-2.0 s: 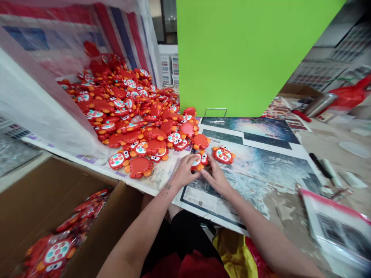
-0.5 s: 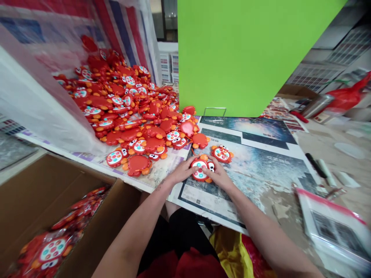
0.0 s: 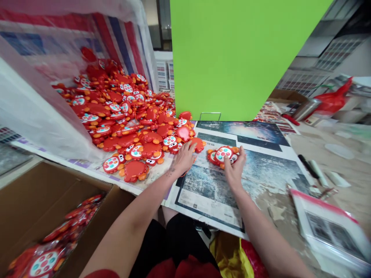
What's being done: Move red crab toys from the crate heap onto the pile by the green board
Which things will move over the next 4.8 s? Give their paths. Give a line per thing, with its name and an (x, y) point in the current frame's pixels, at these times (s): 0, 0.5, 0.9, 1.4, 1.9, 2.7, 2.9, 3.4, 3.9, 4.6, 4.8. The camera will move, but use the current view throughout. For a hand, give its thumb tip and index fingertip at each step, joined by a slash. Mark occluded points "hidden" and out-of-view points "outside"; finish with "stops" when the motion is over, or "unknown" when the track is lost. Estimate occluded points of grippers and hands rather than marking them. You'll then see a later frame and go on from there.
red crab toy: (225, 155) (246, 169) stops
red crab toy: (196, 145) (204, 155) (198, 167) (199, 169) (229, 154) (228, 140) stops
red crab toy: (170, 141) (170, 141) (170, 141) (170, 141) (169, 142) (205, 163) (201, 167) (198, 172) (198, 174) (242, 152) (242, 152)
red crab toy: (176, 148) (176, 148) (176, 148) (176, 148) (176, 148) (176, 148) (176, 148) (176, 148) (176, 148) (187, 156) (198, 162)
left hand: (194, 156)/(196, 144) (198, 151)/(199, 148) (196, 167)/(190, 154) (193, 164)/(194, 157) (176, 150)/(179, 140) (200, 179)/(195, 162) (191, 166)/(192, 160) (201, 180)/(193, 159) (194, 170)/(194, 162) (189, 163)/(188, 157) (195, 173)/(195, 173)
right hand: (226, 157)/(240, 147) (215, 162)/(221, 148) (206, 165)/(205, 156) (201, 171)/(203, 159) (218, 159)/(210, 157) (208, 165)/(210, 152) (202, 171)/(203, 161) (204, 168)/(201, 163) (202, 169)/(203, 169) (206, 165)/(202, 159) (205, 164)/(205, 156)

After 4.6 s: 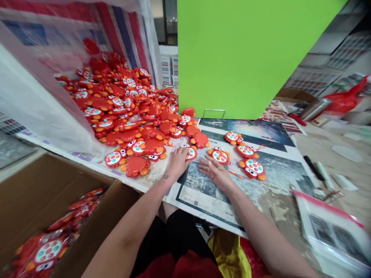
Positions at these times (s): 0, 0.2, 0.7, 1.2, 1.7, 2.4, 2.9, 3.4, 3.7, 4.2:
red crab toy: (189, 153) (200, 159) (202, 163) (200, 167) (197, 168) (229, 149) stops
red crab toy: (200, 140) (200, 140) (200, 140) (200, 140) (200, 140) (200, 140) (182, 156) (182, 161) (182, 161) (185, 161)
left hand: (191, 160)/(190, 154) (196, 170)/(197, 171) (200, 171)/(190, 153) (203, 178)/(193, 154) (193, 165)/(192, 157) (189, 160)/(188, 155) (186, 159)/(177, 148) (183, 157)/(179, 148) (181, 157)/(177, 148) (187, 160)/(179, 150)
right hand: (208, 163)/(205, 156) (207, 162)/(207, 154) (206, 165)/(212, 153) (205, 166)/(205, 159) (205, 166)/(203, 160) (198, 158)/(200, 150) (188, 159)/(187, 150) (192, 158)/(190, 151) (189, 164)/(190, 149) (194, 157)/(191, 149)

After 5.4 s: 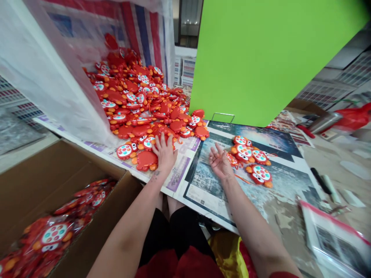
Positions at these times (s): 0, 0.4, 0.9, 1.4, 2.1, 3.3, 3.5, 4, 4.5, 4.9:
red crab toy: (244, 152) (256, 158) stops
red crab toy: (164, 144) (197, 154) (200, 154) (198, 157) (197, 159) (220, 139) stops
red crab toy: hidden (188, 171) (188, 173) (188, 173) (188, 173) (197, 157) (194, 159) (193, 160) (196, 160) (196, 159)
left hand: (176, 150)/(173, 138) (193, 156)/(195, 149) (200, 162)/(191, 145) (201, 165)/(190, 145) (193, 156)/(190, 149) (182, 152)/(179, 148) (189, 156)/(188, 149) (198, 167)/(186, 146) (195, 162)/(187, 146) (195, 163)/(187, 145)
right hand: (224, 152)/(215, 146) (201, 159)/(201, 148) (207, 154)/(205, 155) (204, 158)/(203, 156) (204, 157)/(200, 158) (196, 160)/(203, 147) (198, 158)/(199, 152) (202, 156)/(199, 154) (198, 159)/(199, 155) (209, 152)/(202, 152)

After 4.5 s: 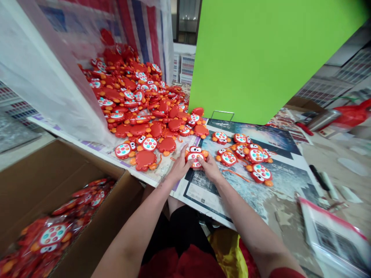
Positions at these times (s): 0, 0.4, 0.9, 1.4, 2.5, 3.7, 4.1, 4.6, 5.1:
red crab toy: (195, 158) (196, 157) (237, 138) stops
red crab toy: (167, 144) (167, 144) (185, 153) (198, 163) (193, 158) (227, 146) stops
red crab toy: (145, 159) (145, 159) (145, 159) (145, 159) (145, 159) (146, 159) (173, 151) (193, 155) (196, 161)
left hand: (194, 160)/(187, 144) (195, 161)/(187, 143) (183, 158)/(186, 149) (192, 166)/(193, 150) (195, 164)/(186, 148) (160, 159)/(156, 149) (173, 154)/(174, 143) (187, 156)/(185, 145) (189, 156)/(189, 149)
right hand: (198, 158)/(199, 153) (209, 150)/(202, 150) (199, 155)/(198, 148) (203, 153)/(198, 151) (201, 154)/(197, 154) (217, 149)/(207, 147) (194, 166)/(194, 148) (190, 164)/(197, 145) (200, 153)/(198, 148)

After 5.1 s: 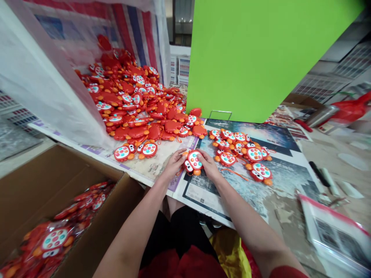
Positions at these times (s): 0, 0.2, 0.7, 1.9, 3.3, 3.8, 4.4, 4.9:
red crab toy: (194, 161) (199, 154) (192, 159) (189, 161) (221, 144) (245, 170) stops
red crab toy: (149, 150) (149, 150) (149, 150) (149, 150) (148, 151) (192, 161) (192, 165) (190, 165)
left hand: (187, 157)/(187, 149) (192, 162)/(189, 150) (186, 156)/(183, 148) (186, 156)/(184, 150) (169, 152)/(164, 143) (189, 167)/(192, 160) (190, 166)/(185, 153) (194, 173)/(184, 152)
right hand: (199, 154)/(197, 148) (203, 152)/(203, 145) (197, 157)/(197, 156) (196, 158)/(193, 152) (219, 150)/(212, 145) (198, 155)/(194, 152) (196, 161)/(195, 154) (192, 162)/(193, 152)

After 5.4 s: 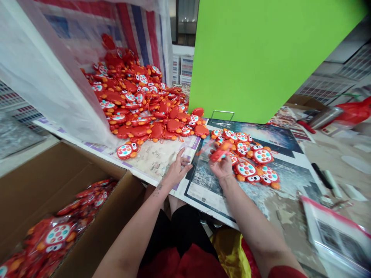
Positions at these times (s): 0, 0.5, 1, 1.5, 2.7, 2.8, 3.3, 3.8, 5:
red crab toy: (220, 153) (238, 159) (231, 169) stops
red crab toy: (125, 151) (126, 149) (138, 153) (192, 158) (189, 161) (189, 160) (189, 159) (213, 145) (207, 142)
left hand: (191, 165)/(185, 149) (147, 148)/(129, 139) (147, 154)/(147, 148) (195, 166)/(197, 155) (189, 162)/(182, 149) (187, 160)/(182, 149) (193, 165)/(183, 149) (187, 158)/(179, 147) (196, 135)/(195, 128)
right hand: (220, 149)/(212, 147) (223, 150)/(222, 145) (208, 150)/(201, 151) (197, 156)/(197, 149) (196, 158)/(193, 150) (194, 161)/(194, 149) (194, 162)/(194, 150) (218, 149)/(209, 146) (195, 159)/(189, 155)

